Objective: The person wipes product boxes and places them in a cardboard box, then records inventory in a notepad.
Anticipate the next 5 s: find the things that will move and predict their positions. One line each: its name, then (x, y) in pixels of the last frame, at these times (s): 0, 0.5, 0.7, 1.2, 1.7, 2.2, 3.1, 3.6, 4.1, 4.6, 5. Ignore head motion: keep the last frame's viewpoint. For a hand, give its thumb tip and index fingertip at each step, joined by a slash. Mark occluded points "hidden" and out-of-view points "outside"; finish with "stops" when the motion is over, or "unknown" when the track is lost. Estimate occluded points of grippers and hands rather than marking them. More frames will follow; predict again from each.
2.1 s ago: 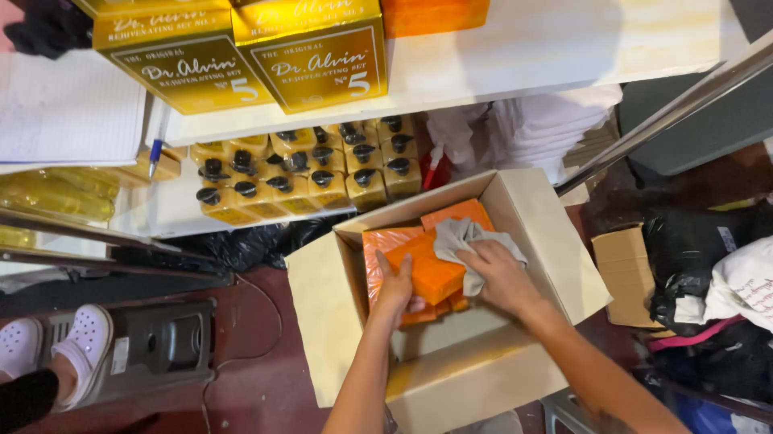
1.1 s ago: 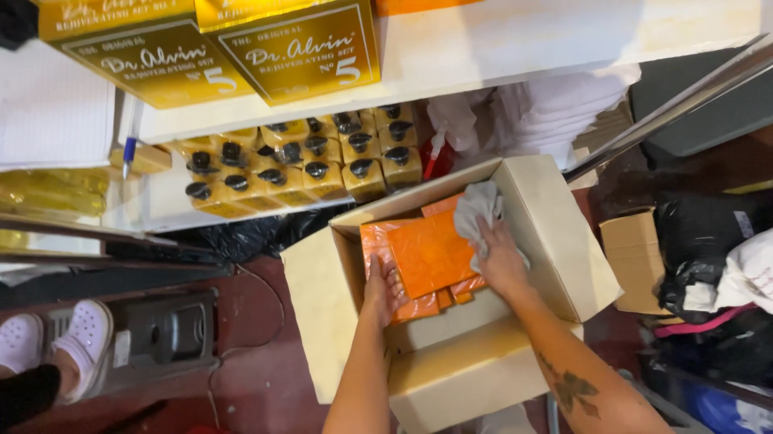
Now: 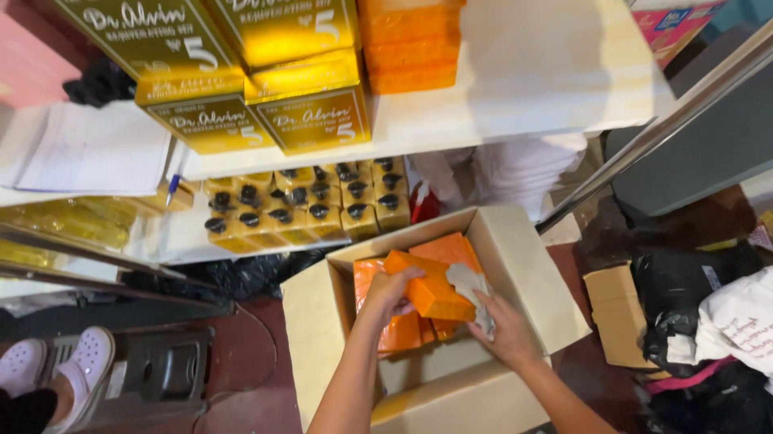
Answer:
grey wiping cloth: (471, 293) (561, 265) (588, 218) (592, 102) (584, 88) (591, 106) (442, 335) (481, 286) (413, 303) (448, 284) (474, 285)
orange wrapped soap pack: (429, 287) (502, 213) (538, 154) (530, 69) (521, 28) (513, 24) (494, 73) stops
orange wrapped soap pack: (384, 316) (384, 316) (384, 316) (384, 316) (384, 316) (384, 316) (394, 306) (387, 304) (386, 302) (413, 324) (428, 319)
left hand: (421, 269)/(417, 278) (471, 181)/(436, 170) (520, 212)/(455, 159) (505, 135)/(471, 97) (499, 102)/(470, 65) (488, 88)/(468, 60) (379, 336)/(373, 344) (371, 333)/(347, 328) (376, 300)/(388, 297) (371, 309)/(381, 324) (401, 328)/(391, 319)
right hand: (471, 327)/(475, 291) (537, 255)/(538, 232) (577, 200)/(562, 185) (569, 87)/(567, 70) (562, 99)/(589, 65) (538, 78)/(562, 70) (449, 348)/(458, 317) (493, 297)/(500, 271) (391, 340)/(392, 309) (427, 305)/(429, 289) (473, 290)/(478, 274)

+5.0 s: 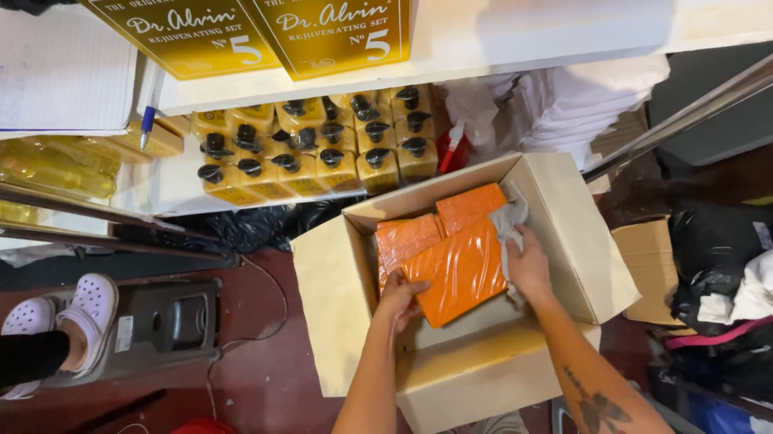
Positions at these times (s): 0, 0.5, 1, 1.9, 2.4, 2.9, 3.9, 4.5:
grey wiping cloth: (511, 235) (549, 223) (439, 245) (497, 301) (557, 293) (726, 70) outside outside
orange wrapped soap pack: (457, 270) (465, 237) (463, 240) (459, 270) (505, 218) (596, 32) outside outside
left hand: (430, 279)/(417, 270) (449, 271)/(466, 256) (414, 272)/(397, 242) (434, 274)/(426, 272) (481, 247)/(478, 234) (646, 102)/(588, 50) outside outside
right hand: (510, 241)/(516, 223) (568, 218)/(570, 201) (434, 281)/(422, 257) (473, 296)/(495, 278) (548, 262)/(568, 232) (702, 53)/(727, 2) outside outside

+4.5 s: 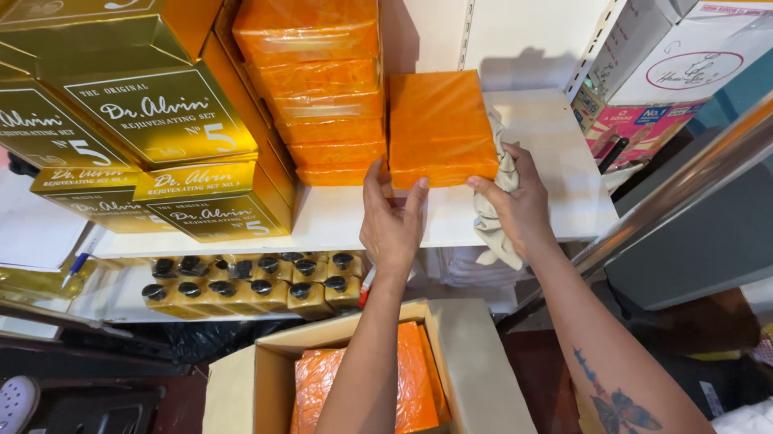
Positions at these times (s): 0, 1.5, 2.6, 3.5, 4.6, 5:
grey wiping cloth: (498, 199) (413, 383) (332, 414) (419, 391) (397, 368) outside
orange wrapped soap pack: (440, 125) (408, 174) stops
orange wrapped soap pack: (413, 374) (391, 381) (365, 405) (352, 411) (346, 403) (352, 417)
left hand: (426, 180)/(379, 161) outside (287, 398)/(323, 400) (327, 424)/(317, 401) (304, 423)/(288, 398) (325, 410)/(310, 394)
right hand: (470, 182)/(496, 149) (410, 423)/(428, 385) outside/(311, 413) (421, 415)/(419, 391) (405, 397)/(400, 381) outside

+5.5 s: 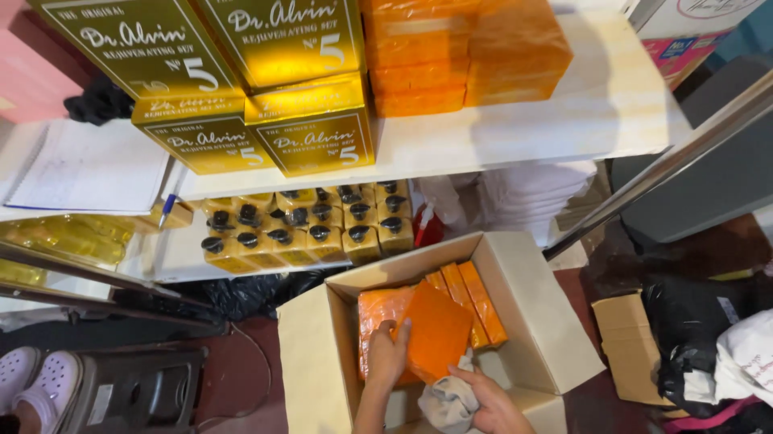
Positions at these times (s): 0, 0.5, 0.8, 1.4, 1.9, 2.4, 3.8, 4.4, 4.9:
grey wiping cloth: (448, 400) (577, 338) (624, 182) (591, 77) (581, 89) (591, 31) (587, 74) (464, 311) (464, 329)
orange wrapped soap pack: (432, 332) (530, 245) (563, 109) (548, 5) outside outside (532, 37) stops
orange wrapped soap pack: (378, 318) (378, 318) (378, 318) (378, 318) (378, 318) (378, 318) (378, 318) (392, 341) (392, 340)
left hand: (407, 322)/(392, 323) (489, 292)/(469, 263) (518, 169)/(491, 149) (526, 62)/(478, 42) (520, 67)/(473, 45) (541, 83)/(527, 39) (478, 179)/(471, 147) (389, 372)/(363, 401) (401, 369)/(384, 371)
right hand: (452, 368)/(451, 362) (572, 312)/(571, 272) (613, 161)/(610, 123) (580, 51)/(597, 12) (567, 48)/(580, 20) (556, 62)/(577, 20) (556, 99)/(589, 65) (453, 328)/(459, 300) (466, 357)/(460, 328)

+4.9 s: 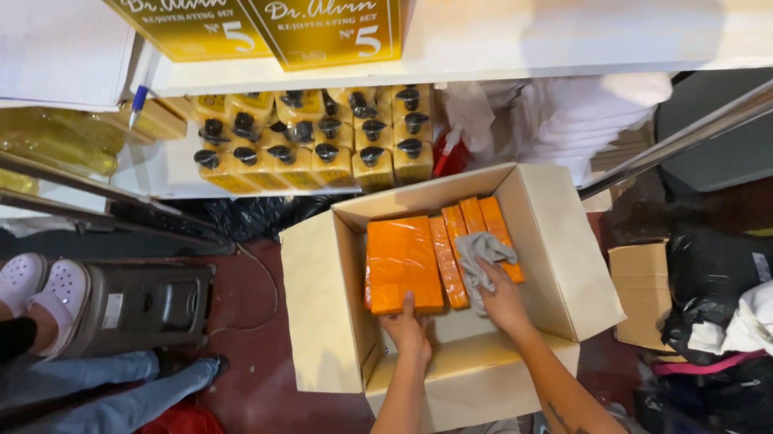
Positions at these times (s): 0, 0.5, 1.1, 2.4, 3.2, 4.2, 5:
grey wiping cloth: (482, 259) (477, 221) (419, 260) (495, 298) outside outside (636, 56)
orange wrapped soap pack: (402, 264) (428, 267) (453, 247) (461, 264) (730, 76) outside outside
left hand: (410, 294)/(392, 294) (408, 293)/(386, 272) (382, 250)/(408, 253) (445, 270)/(438, 260) (569, 144)/(574, 129) outside (468, 128)/(469, 87)
right hand: (480, 288)/(477, 258) (477, 258)/(479, 221) (420, 297)/(401, 270) (500, 292)/(496, 282) (725, 177)/(755, 112) outside (606, 131)/(633, 84)

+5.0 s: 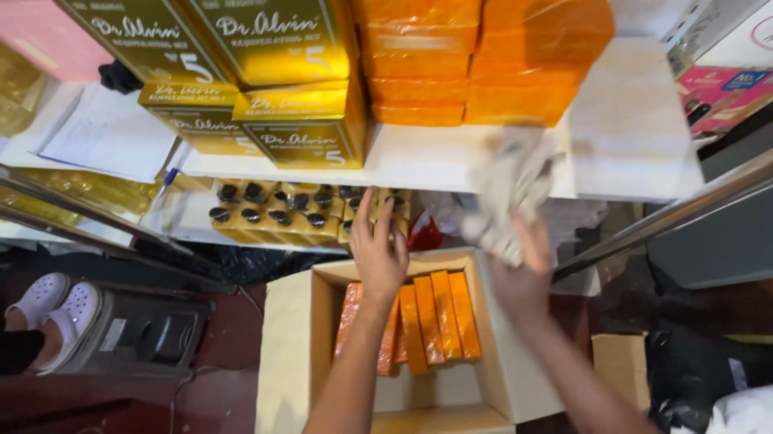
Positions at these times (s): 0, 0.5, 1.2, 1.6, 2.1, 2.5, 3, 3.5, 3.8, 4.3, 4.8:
grey wiping cloth: (513, 190) (404, 324) (392, 343) (433, 359) (418, 342) (439, 322) (448, 311) (438, 383) (449, 381) (647, 192) (693, 11)
orange wrapped soap pack: (360, 325) (362, 333) (373, 324) (363, 332) (378, 363) (400, 356) (407, 350) (409, 326) (421, 298) (553, 113) outside
left hand: (392, 227)/(389, 197) (361, 359)/(323, 371) (368, 357)/(360, 355) (351, 353)/(344, 351) (370, 341)/(383, 336) (360, 322)/(393, 328) (381, 325)/(394, 327) (364, 331)/(370, 321) (361, 329)/(370, 303) (494, 193)/(489, 166) (553, 46)/(514, 61)
right hand: (496, 244)/(510, 211) (403, 353)/(408, 323) (387, 373)/(398, 345) (432, 371)/(446, 355) (388, 377)/(403, 347) (422, 350)/(434, 322) (437, 340)/(452, 321) (426, 381)/(433, 371) (421, 378)/(452, 340) (588, 205)/(603, 165) (641, 42)/(659, 23)

